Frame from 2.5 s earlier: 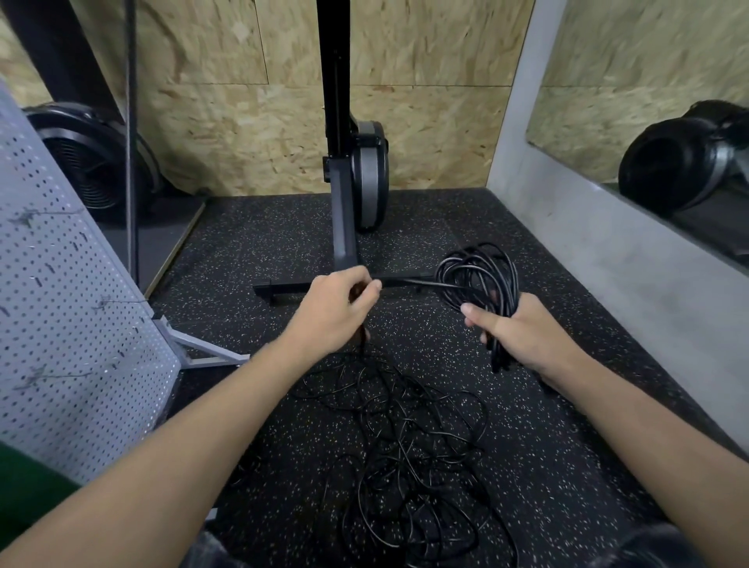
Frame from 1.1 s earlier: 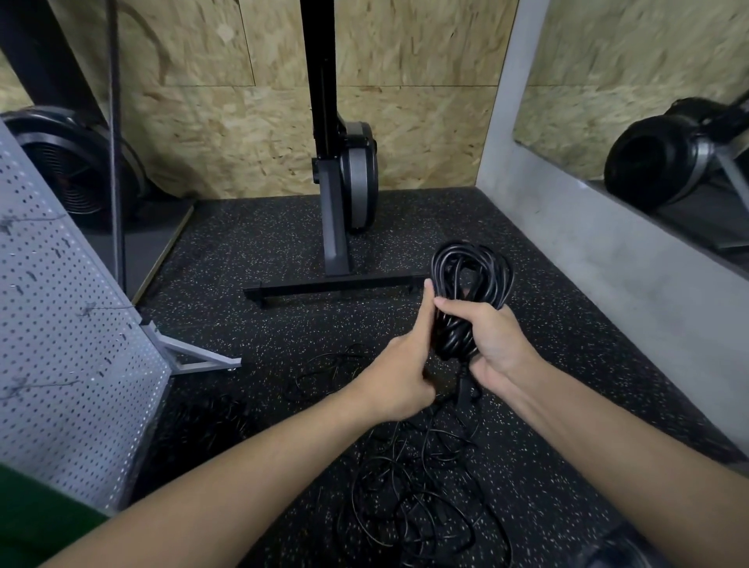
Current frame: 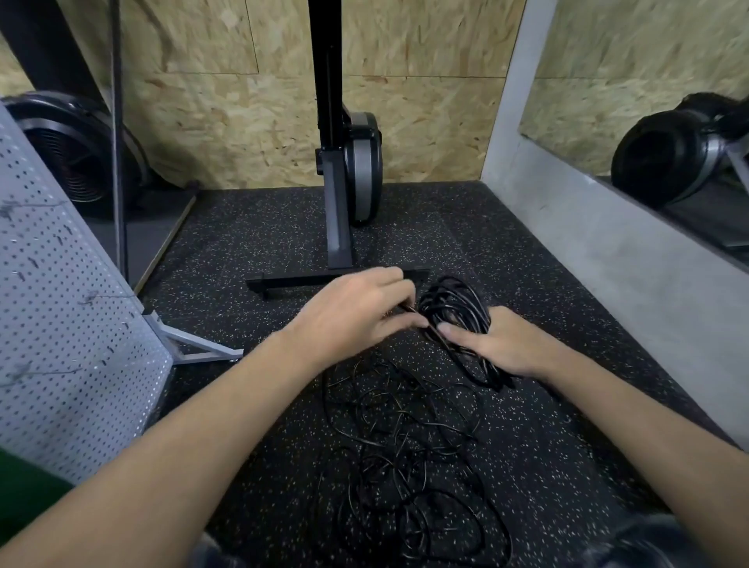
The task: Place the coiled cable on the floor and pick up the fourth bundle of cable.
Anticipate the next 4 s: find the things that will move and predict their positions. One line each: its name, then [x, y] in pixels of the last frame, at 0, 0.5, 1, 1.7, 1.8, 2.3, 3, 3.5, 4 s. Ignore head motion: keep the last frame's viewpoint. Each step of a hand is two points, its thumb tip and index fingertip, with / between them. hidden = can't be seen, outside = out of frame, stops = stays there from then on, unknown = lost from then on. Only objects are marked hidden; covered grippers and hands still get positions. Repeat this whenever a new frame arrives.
coiled black power cable: [460, 322] [417, 384] [429, 292] [431, 366] [428, 366] [407, 412] [401, 376] [464, 281] [442, 332]
left hand: [426, 319]/[406, 305] [426, 337]/[395, 322] [399, 329]/[386, 355] [423, 370]/[406, 375] [414, 367]/[396, 370] [418, 354]/[383, 341] [376, 330]/[375, 343] [418, 333]/[424, 359] [442, 359]/[419, 377]
right hand: [433, 325]/[453, 342] [434, 423]/[447, 410] [432, 340]/[445, 333] [461, 386]/[453, 357] [462, 390]/[453, 352] [430, 408]/[416, 392] [427, 368]/[417, 356] [468, 321]/[484, 264] [471, 350]/[471, 320]

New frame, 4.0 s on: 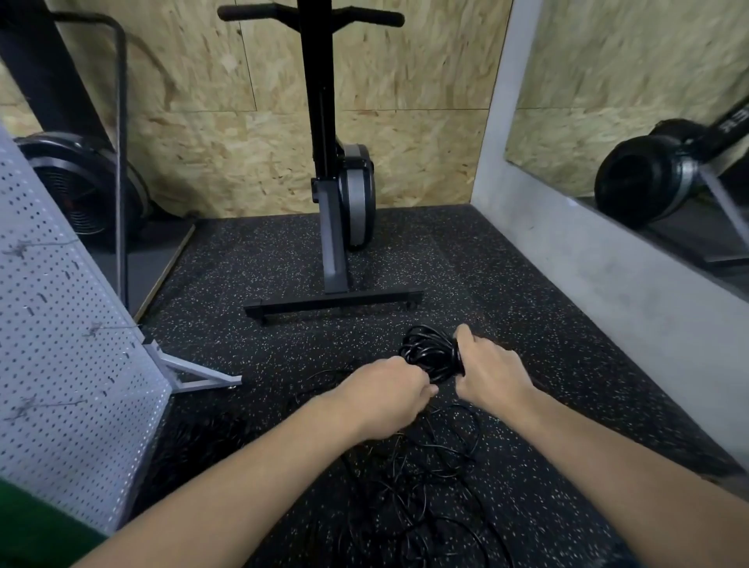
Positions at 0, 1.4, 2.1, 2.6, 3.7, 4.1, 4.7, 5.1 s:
coiled black power cable: [433, 354] [439, 352] [401, 389] [420, 338] [433, 329] [423, 335] [418, 345] [434, 343]
left hand: [433, 380]/[412, 398] [440, 382]/[416, 389] [380, 343]/[381, 348] [408, 364]/[411, 391] [420, 339]/[417, 305] [406, 345]/[395, 325] [403, 337]/[391, 336] [401, 347]/[419, 329]
right hand: [461, 370]/[461, 341] [471, 370]/[467, 349] [427, 394]/[413, 384] [435, 370]/[431, 318] [427, 359]/[434, 328] [403, 355]/[420, 330] [395, 366]/[417, 345] [414, 347]/[429, 347]

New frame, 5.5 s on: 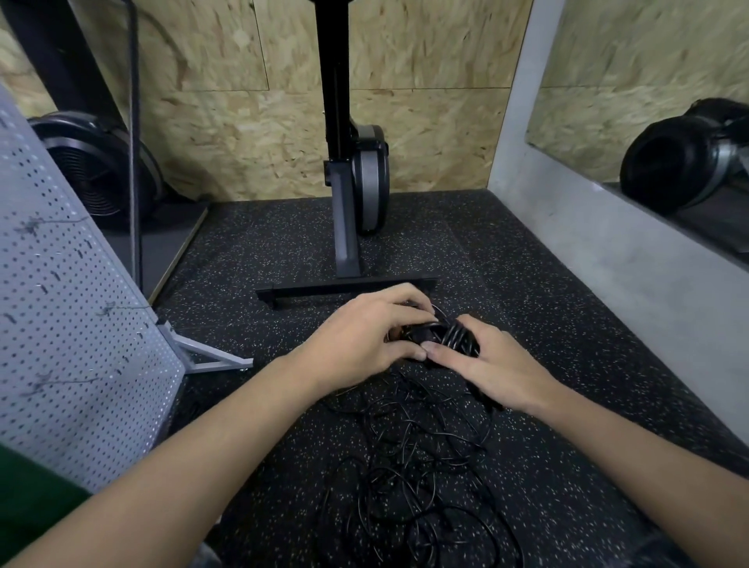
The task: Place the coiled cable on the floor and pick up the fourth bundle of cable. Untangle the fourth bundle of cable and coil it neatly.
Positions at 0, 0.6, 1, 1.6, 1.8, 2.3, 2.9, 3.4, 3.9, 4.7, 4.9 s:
coiled black power cable: [449, 338] [452, 351] [455, 324] [430, 357] [393, 370] [253, 393] [207, 420] [219, 421] stops
left hand: [426, 354]/[439, 314] [420, 355]/[424, 336] [393, 305]/[386, 300] [396, 353]/[405, 299] [374, 366]/[379, 337] [239, 386]/[211, 396] [198, 420]/[180, 433] [206, 419]/[187, 402] [290, 385]/[290, 365] outside outside/[379, 562]
right hand: [426, 341]/[437, 337] [424, 342]/[433, 350] [445, 309]/[434, 324] [421, 396]/[420, 355] [400, 409]/[390, 367] [328, 411]/[329, 358] [306, 423]/[301, 389] [309, 430]/[303, 399] [343, 403]/[340, 370] [456, 510]/[454, 511] [454, 515]/[454, 512]

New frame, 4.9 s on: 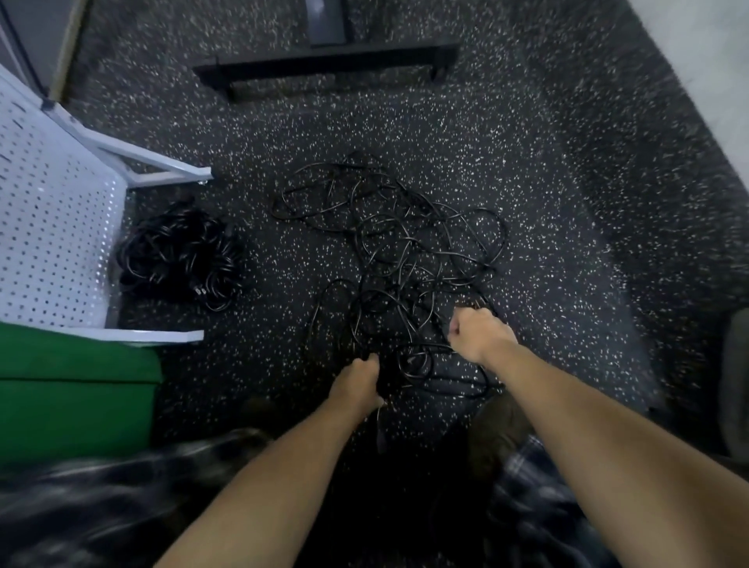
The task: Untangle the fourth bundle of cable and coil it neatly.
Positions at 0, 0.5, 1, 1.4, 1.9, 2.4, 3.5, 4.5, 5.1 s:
long loose black power cable: [398, 275] [399, 274] [415, 285] [424, 253] [425, 256] [429, 236] [416, 223] [422, 234] [413, 241]
left hand: [379, 400]/[372, 369] [378, 405]/[376, 369] [371, 300]/[364, 303] [427, 6]/[441, 14] [412, 138]/[420, 112] [378, 161]/[376, 169] outside [408, 48]/[400, 54] outside
right hand: [454, 333]/[454, 329] [437, 341]/[442, 328] [466, 274]/[459, 278] outside/[449, 113] [458, 28]/[402, 81] outside outside/[430, 55] [501, 32]/[472, 72] [422, 101]/[446, 132]

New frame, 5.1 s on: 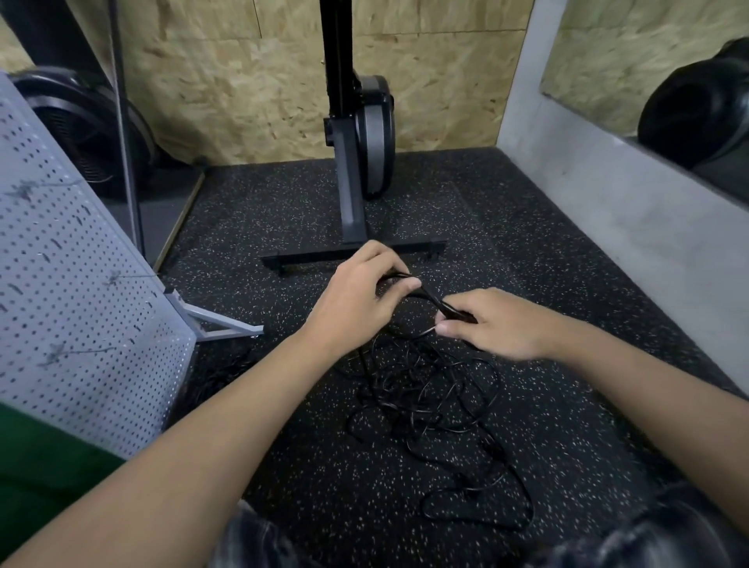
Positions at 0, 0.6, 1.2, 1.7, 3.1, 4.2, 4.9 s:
long loose black power cable: [427, 386] [445, 385] [444, 370] [460, 360] [434, 380] [433, 376] [437, 371]
left hand: [416, 279]/[407, 278] [383, 312]/[390, 326] [422, 286]/[411, 283] [423, 386]/[439, 387] [439, 299]/[426, 292] [388, 295]/[389, 305] [402, 267]/[413, 287]
right hand: [434, 322]/[448, 335] [461, 284]/[466, 314] [438, 304]/[431, 310] [456, 272]/[445, 283] [436, 327]/[426, 321] [452, 299]/[451, 311] [439, 292]/[430, 305]

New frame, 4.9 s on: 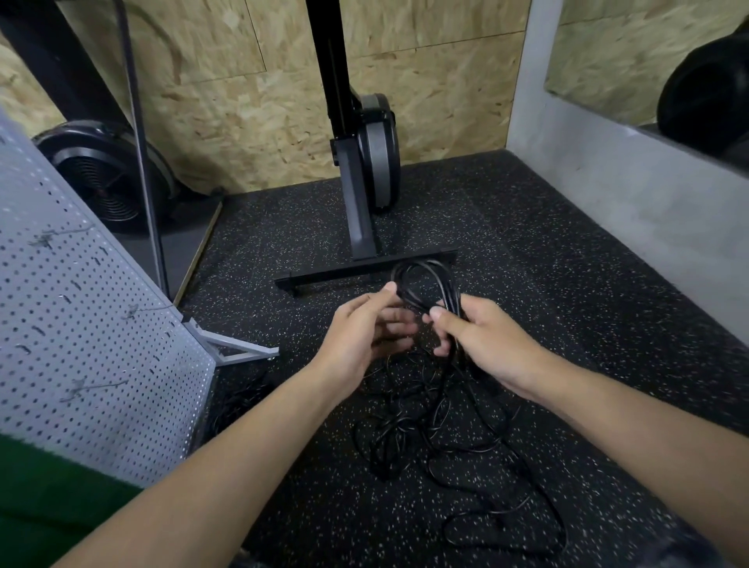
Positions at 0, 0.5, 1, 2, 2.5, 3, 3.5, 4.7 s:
long loose black power cable: [435, 392] [465, 378] [430, 386] [426, 375] [454, 328] [437, 351] [454, 334] [423, 364]
left hand: [393, 287]/[407, 305] [424, 399]/[424, 409] [424, 329]/[406, 325] [401, 348]/[395, 326] [413, 279]/[417, 275] [416, 293]/[409, 298] [422, 308]/[432, 324] [425, 312]/[408, 300]
right hand: [432, 310]/[424, 324] [474, 273]/[463, 286] [438, 305]/[451, 301] [440, 319]/[457, 349] [469, 266]/[457, 253] [427, 316]/[420, 310] [447, 284]/[444, 299] [430, 348]/[438, 361]

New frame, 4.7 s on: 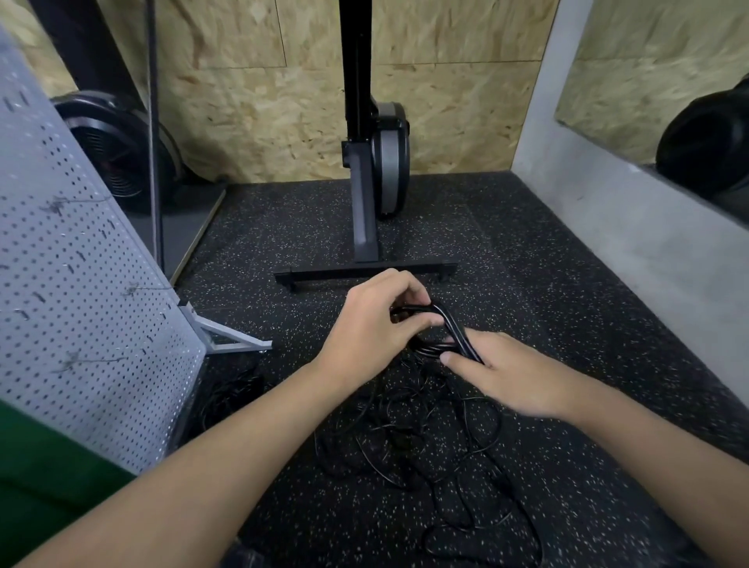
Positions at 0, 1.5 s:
long loose black power cable: [433, 369] [472, 330]
left hand: [440, 319]/[425, 305] [436, 326]/[448, 330]
right hand: [440, 355]/[446, 368] [464, 298]/[451, 314]

